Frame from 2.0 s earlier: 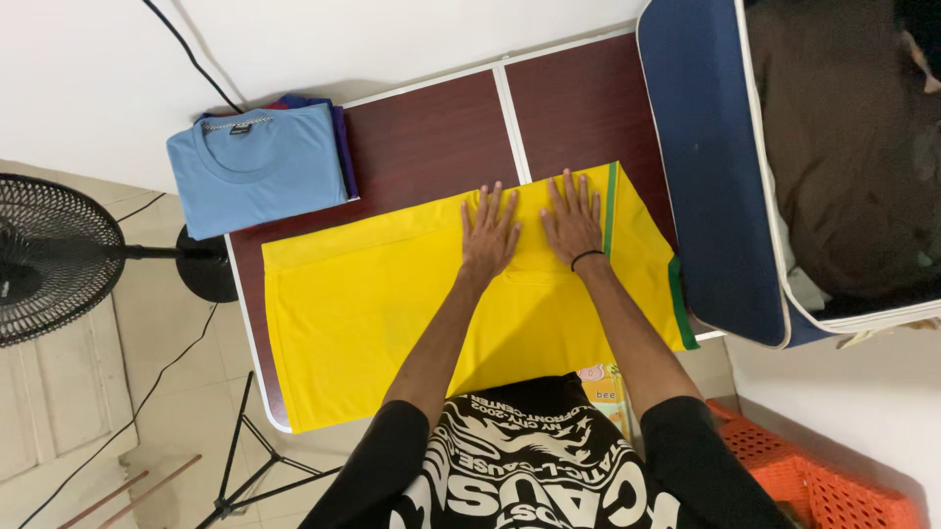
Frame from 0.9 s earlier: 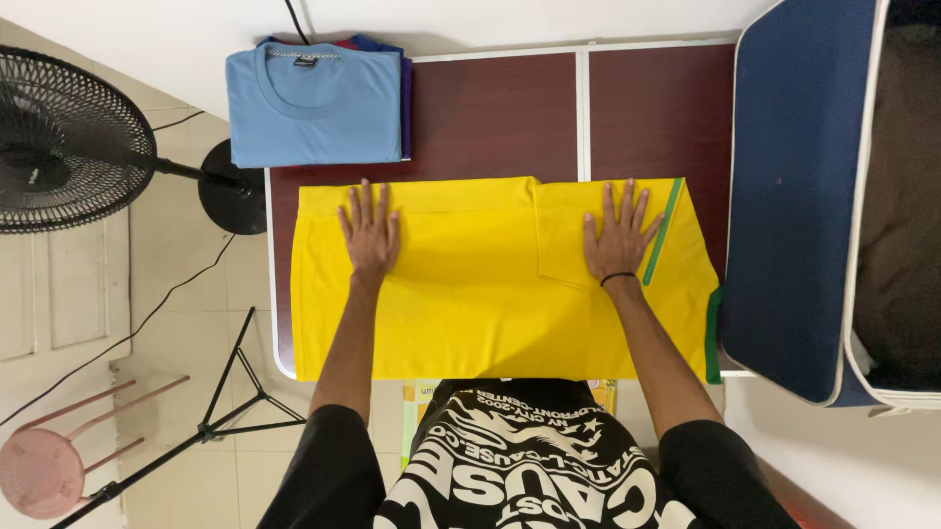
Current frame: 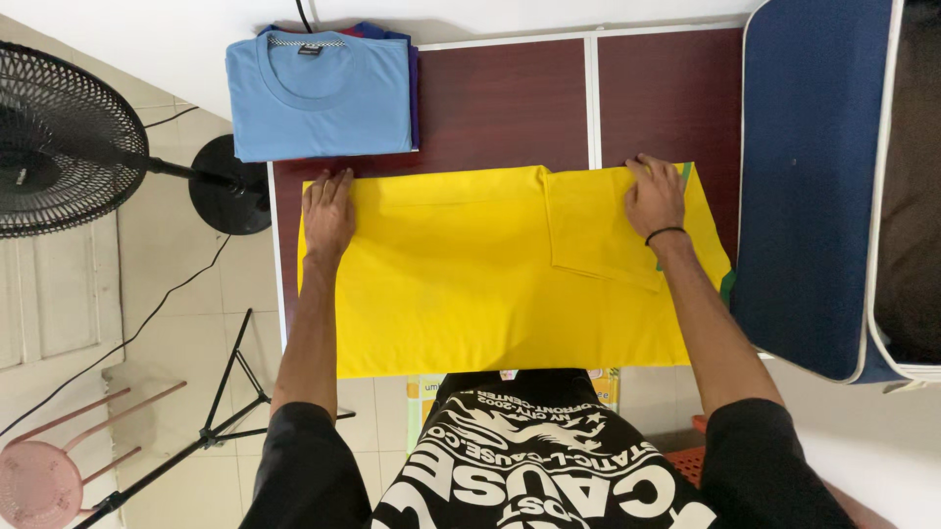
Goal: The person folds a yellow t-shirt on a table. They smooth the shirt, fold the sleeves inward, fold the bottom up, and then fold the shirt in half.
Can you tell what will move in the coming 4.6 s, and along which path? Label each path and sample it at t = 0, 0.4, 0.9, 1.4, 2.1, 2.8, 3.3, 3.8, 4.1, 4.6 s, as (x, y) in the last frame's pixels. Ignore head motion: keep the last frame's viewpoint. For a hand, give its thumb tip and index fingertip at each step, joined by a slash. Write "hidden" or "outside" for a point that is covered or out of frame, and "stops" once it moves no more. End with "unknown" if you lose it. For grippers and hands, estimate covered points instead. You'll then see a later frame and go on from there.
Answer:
yellow t-shirt with green trim: (509, 270) (514, 272) (513, 281) (517, 319) (511, 304) (499, 266) (493, 273) (492, 273) (492, 280) (496, 288)
left hand: (348, 199)/(346, 171) (343, 194)/(341, 186) (328, 213)/(320, 204) (338, 319)/(331, 306) (388, 269)/(369, 241) (375, 196)/(356, 169) (457, 242)/(453, 206) (505, 227)/(507, 218) (501, 244)/(504, 236) (448, 250)/(450, 235)
right hand: (634, 188)/(632, 161) (644, 182)/(648, 173) (674, 201)/(680, 195) (675, 304)/(683, 297) (621, 265)/(644, 234) (609, 195)/(633, 162) (656, 222)/(661, 194) (668, 223)/(669, 217) (670, 246)/(671, 239) (608, 256)/(615, 229)

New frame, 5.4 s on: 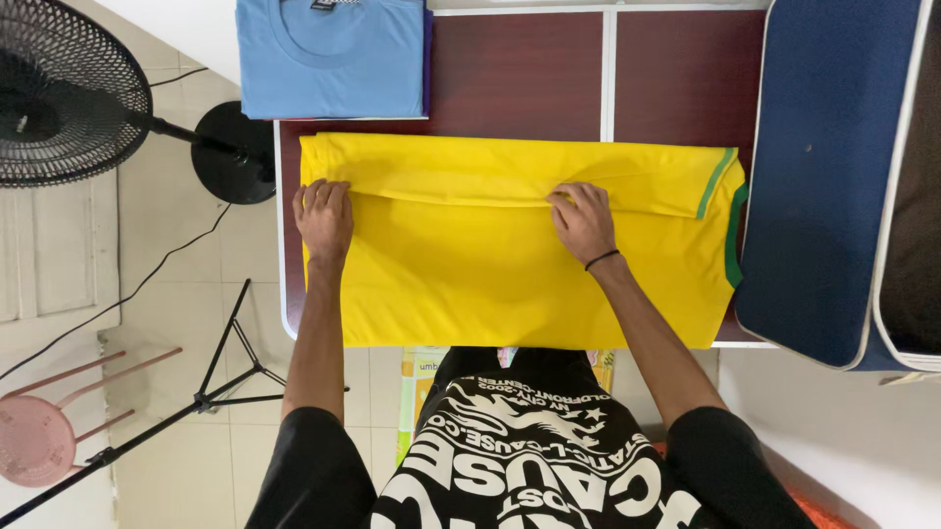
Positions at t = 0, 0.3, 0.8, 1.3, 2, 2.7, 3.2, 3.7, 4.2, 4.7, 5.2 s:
yellow t-shirt with green trim: (518, 244) (517, 246) (518, 244) (516, 245) (510, 245) (522, 250) (517, 245) (507, 238) (500, 235) (492, 221) (487, 224)
left hand: (343, 192)/(344, 185) (364, 196)/(353, 168) (387, 167)/(370, 137) (536, 187)/(538, 150) (578, 193)/(582, 154) (436, 173)/(418, 141) (376, 164)/(351, 134) (429, 175)/(416, 142) (365, 175)/(341, 144) (356, 152)/(333, 123) (392, 172)/(372, 139)
right hand: (553, 208)/(551, 202) (554, 215)/(555, 194) (612, 186)/(632, 151) (626, 180)/(637, 151) (654, 169)/(685, 140) (610, 178)/(626, 144) (592, 174)/(601, 137) (552, 179)/(574, 140) (635, 186)/(666, 153) (626, 157)/(655, 125) (596, 176)/(621, 138)

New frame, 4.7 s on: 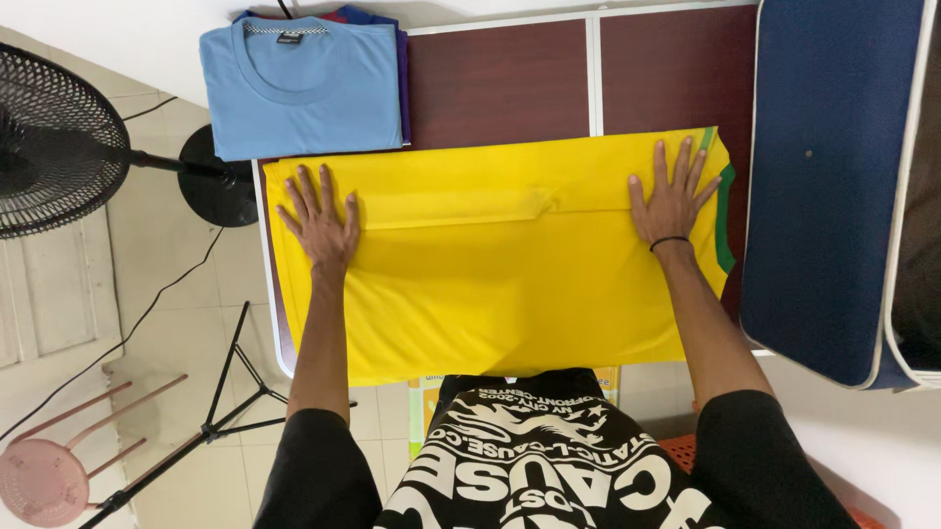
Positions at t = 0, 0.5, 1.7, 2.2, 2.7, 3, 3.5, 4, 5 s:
yellow t-shirt with green trim: (497, 257) (493, 262) (509, 286) (503, 273) (505, 273) (493, 278) (489, 277) (493, 279) (482, 254)
left hand: (351, 197)/(324, 168) (389, 216)/(366, 183) (368, 309)/(343, 282) (437, 333)/(425, 300) (358, 335)/(335, 307) (398, 337)/(379, 307) (477, 361)/(470, 329) (434, 382)/(425, 361) (537, 378)/(527, 350)
right hand: (633, 180)/(662, 144) (603, 205)/(627, 164) (647, 278)/(684, 243) (585, 299)/(606, 262) (673, 284)/(710, 257) (637, 305)/(664, 272) (659, 329)/(686, 296) (666, 335)/(692, 311) (642, 369)/(651, 350)

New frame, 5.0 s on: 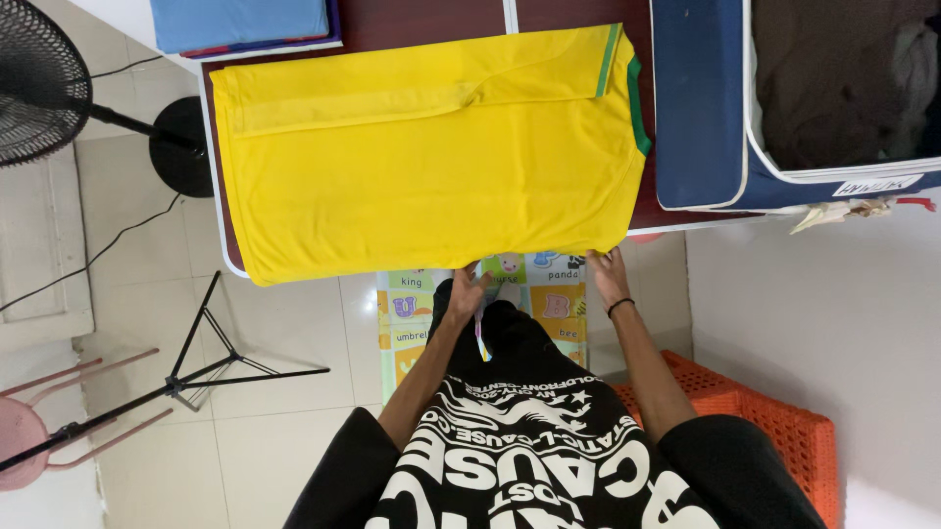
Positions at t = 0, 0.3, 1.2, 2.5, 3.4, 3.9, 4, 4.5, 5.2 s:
left hand: (492, 273)/(481, 250) (499, 279)/(492, 268) (473, 282)/(490, 254) (463, 201)/(471, 221) (484, 205)/(491, 194) (489, 195)/(487, 178) (498, 199)/(495, 168) (505, 206)/(494, 170) (519, 235)/(511, 195)
right hand: (589, 253)/(598, 241) (593, 251)/(599, 246) (590, 231)/(584, 219) (592, 152)/(588, 157) (593, 197)/(602, 188) (548, 178)/(553, 161) (530, 166)/(535, 142) (516, 180)/(519, 145) (543, 189)/(548, 155)

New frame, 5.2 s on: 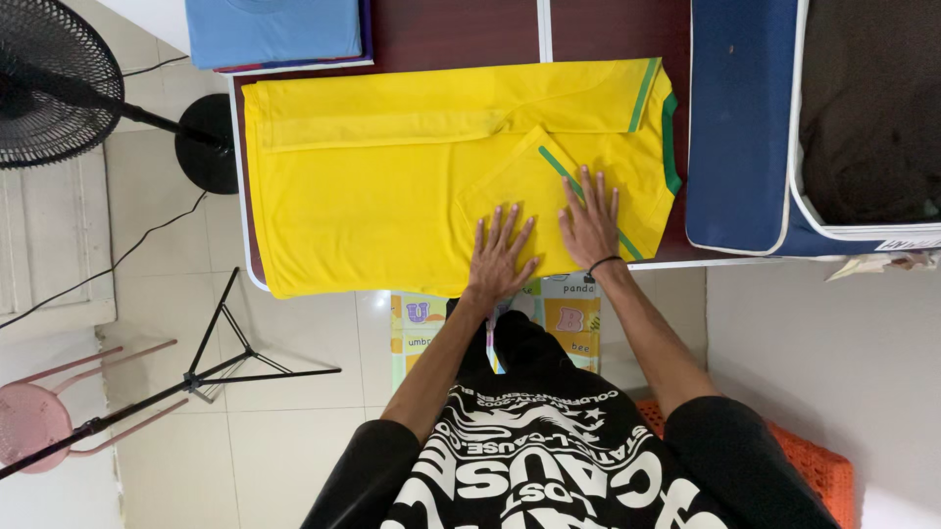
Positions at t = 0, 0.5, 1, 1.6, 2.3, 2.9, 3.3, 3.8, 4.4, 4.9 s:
yellow t-shirt with green trim: (459, 176) (460, 179) (460, 179) (466, 175) (462, 179) (457, 177) (461, 176) (462, 172) (473, 145) (475, 138)
left hand: (537, 258)/(531, 217) (453, 248)/(435, 217) (333, 259)/(304, 243) (526, 256)/(526, 220) (390, 262)/(371, 236) (313, 293)/(312, 293) (311, 284)/(317, 285) (284, 279)/(251, 273) (279, 215)/(275, 205) (290, 167)/(266, 150)
right hand: (563, 213)/(570, 178) (554, 218)/(563, 184) (596, 215)/(611, 183) (578, 222)/(590, 188) (574, 223)/(586, 190) (577, 249)/(586, 212) (575, 269)/(577, 258) (581, 241)/(585, 235) (595, 182)/(595, 175) (600, 157)/(601, 148)

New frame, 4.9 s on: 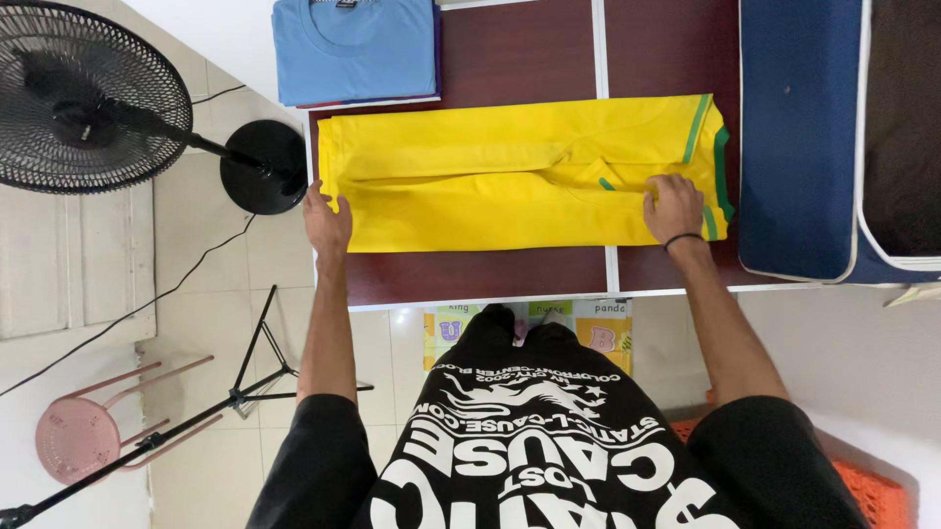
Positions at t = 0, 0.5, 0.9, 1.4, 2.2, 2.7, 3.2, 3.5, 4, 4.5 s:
left hand: (342, 199)/(320, 183) (404, 228)/(393, 200) (401, 225)/(385, 198) (402, 225)/(385, 198) (541, 202)/(544, 192) (552, 224)/(543, 191) (553, 216)/(546, 183) (557, 212)/(540, 179) (548, 212)/(535, 190) (548, 212)/(542, 182)
right hand: (646, 195)/(647, 186) (548, 224)/(553, 191) (570, 223)/(582, 192) (650, 217)/(669, 192) (685, 219)/(688, 214) (634, 232)/(648, 202) (591, 222)/(597, 191) (595, 214)/(601, 183) (647, 207)/(664, 176) (627, 203)/(643, 174)

